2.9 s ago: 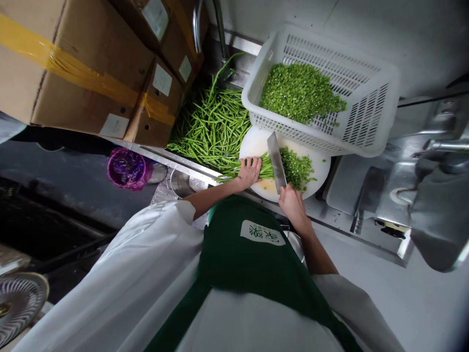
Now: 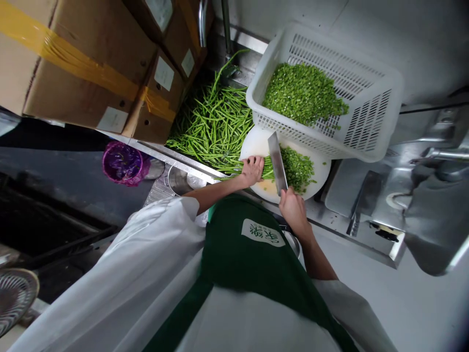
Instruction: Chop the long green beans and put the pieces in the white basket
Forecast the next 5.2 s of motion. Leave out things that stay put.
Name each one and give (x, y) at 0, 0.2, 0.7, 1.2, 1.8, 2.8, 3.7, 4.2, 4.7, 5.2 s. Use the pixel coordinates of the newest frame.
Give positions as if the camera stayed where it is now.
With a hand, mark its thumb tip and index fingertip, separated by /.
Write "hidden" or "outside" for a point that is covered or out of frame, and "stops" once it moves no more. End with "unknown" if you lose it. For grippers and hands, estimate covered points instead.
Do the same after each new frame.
steel cleaver: (278, 163) (278, 166) (272, 153) (275, 163) (275, 156) (273, 159) (272, 153) (266, 153) (282, 155) (305, 172)
left hand: (264, 178)/(264, 159) (264, 178)/(263, 159) (264, 176)/(264, 158) (261, 181)/(260, 155) (262, 178)/(262, 158) (259, 181)/(260, 158) (260, 170)/(261, 168) (261, 170)/(261, 168) (262, 169)/(262, 167) (277, 182)/(278, 180)
right hand: (283, 192)/(285, 195) (282, 190)/(283, 192) (277, 178)/(278, 179) (281, 191)/(283, 194) (279, 182)/(280, 184) (280, 185)/(281, 188) (277, 178)/(278, 180) (273, 179)/(274, 180) (287, 181)/(288, 184) (303, 200)/(303, 204)

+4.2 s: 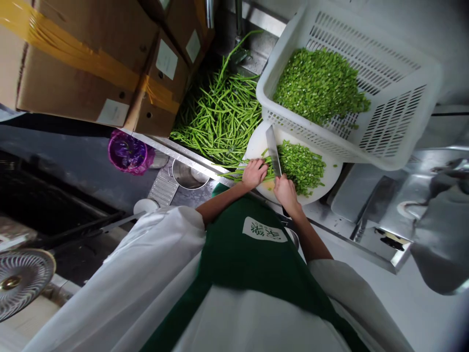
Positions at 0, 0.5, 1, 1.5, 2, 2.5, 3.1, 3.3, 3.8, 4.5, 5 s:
steel cleaver: (273, 152) (291, 156) (313, 175) (290, 171) (276, 165) (275, 155) (285, 163) (285, 164) (290, 166) (283, 157) (290, 162)
left hand: (267, 170)/(267, 167) (269, 169)/(268, 167) (283, 183)/(284, 181) (261, 152)/(262, 150) (266, 166)/(264, 153) (270, 181)/(266, 155) (275, 180)/(276, 152) (275, 180)/(277, 152) (276, 174)/(274, 151) (270, 167)/(272, 153) (268, 153)/(267, 154)
right hand: (279, 180)/(280, 181) (294, 184)/(294, 187) (309, 204)/(308, 207) (292, 201)/(292, 202) (282, 192)/(282, 194) (277, 181)/(278, 183) (287, 188)/(287, 189) (287, 189)/(287, 190) (290, 192)/(291, 194) (286, 183)/(287, 185) (291, 189)/(292, 191)

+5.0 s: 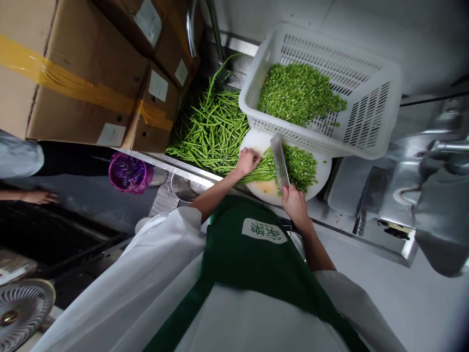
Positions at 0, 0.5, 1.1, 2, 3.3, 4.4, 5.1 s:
steel cleaver: (280, 163) (266, 156) (266, 161) (272, 161) (272, 163) (262, 157) (257, 156)
bunch of long green beans: (255, 172) (251, 173) (249, 174) (248, 173) (249, 175) (247, 176) (243, 174)
left hand: (259, 157)/(258, 158) (264, 166)/(265, 163) (261, 165)/(262, 165) (264, 177)/(257, 158) (265, 169)/(266, 166) (259, 168)/(260, 166) (253, 169)/(254, 168)
right hand: (284, 189)/(286, 191) (273, 182)/(274, 185) (272, 185)/(273, 187) (278, 188)/(280, 189) (279, 185)/(281, 187) (269, 180)/(271, 181) (266, 180)/(268, 180)

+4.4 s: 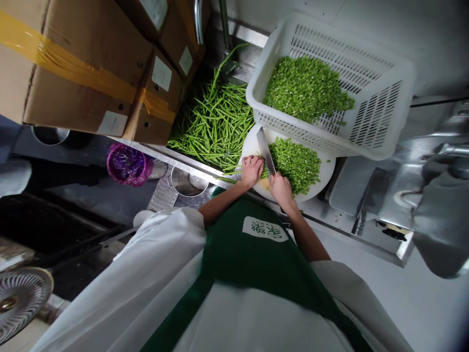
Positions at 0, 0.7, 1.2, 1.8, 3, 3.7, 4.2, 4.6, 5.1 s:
left hand: (263, 164)/(263, 162) (257, 165)/(257, 164) (257, 165)/(258, 165) (263, 168)/(262, 169) (260, 171)/(261, 171) (256, 172)/(257, 172) (255, 172)/(258, 172) (260, 169)/(261, 175) (260, 171)/(261, 171)

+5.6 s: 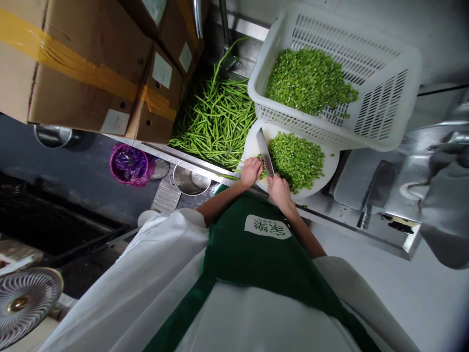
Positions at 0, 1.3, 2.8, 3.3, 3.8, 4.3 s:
steel cleaver: (265, 154) (276, 155) (274, 149) (268, 149) stops
left hand: (263, 165)/(263, 166) (267, 167)/(266, 169) (268, 175)/(270, 172) (267, 175)/(268, 175) stops
right hand: (272, 179)/(273, 180) (279, 180)/(280, 182) (280, 176)/(282, 178) (276, 175)/(278, 176) stops

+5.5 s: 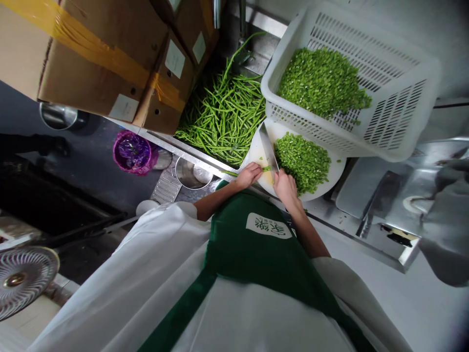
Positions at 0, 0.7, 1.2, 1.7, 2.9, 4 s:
steel cleaver: (268, 149) (273, 150) (263, 151) (267, 153) (260, 150) (266, 167)
left hand: (263, 174)/(263, 175) (262, 174)/(263, 174) (262, 173)/(263, 173) (264, 173)/(265, 174) (257, 171)/(258, 170) (292, 202)/(312, 182)
right hand: (275, 175)/(277, 176) (278, 176)/(280, 177) (272, 177)/(274, 178) (273, 176)/(275, 177) (270, 176)/(272, 176) (295, 195)/(297, 190)

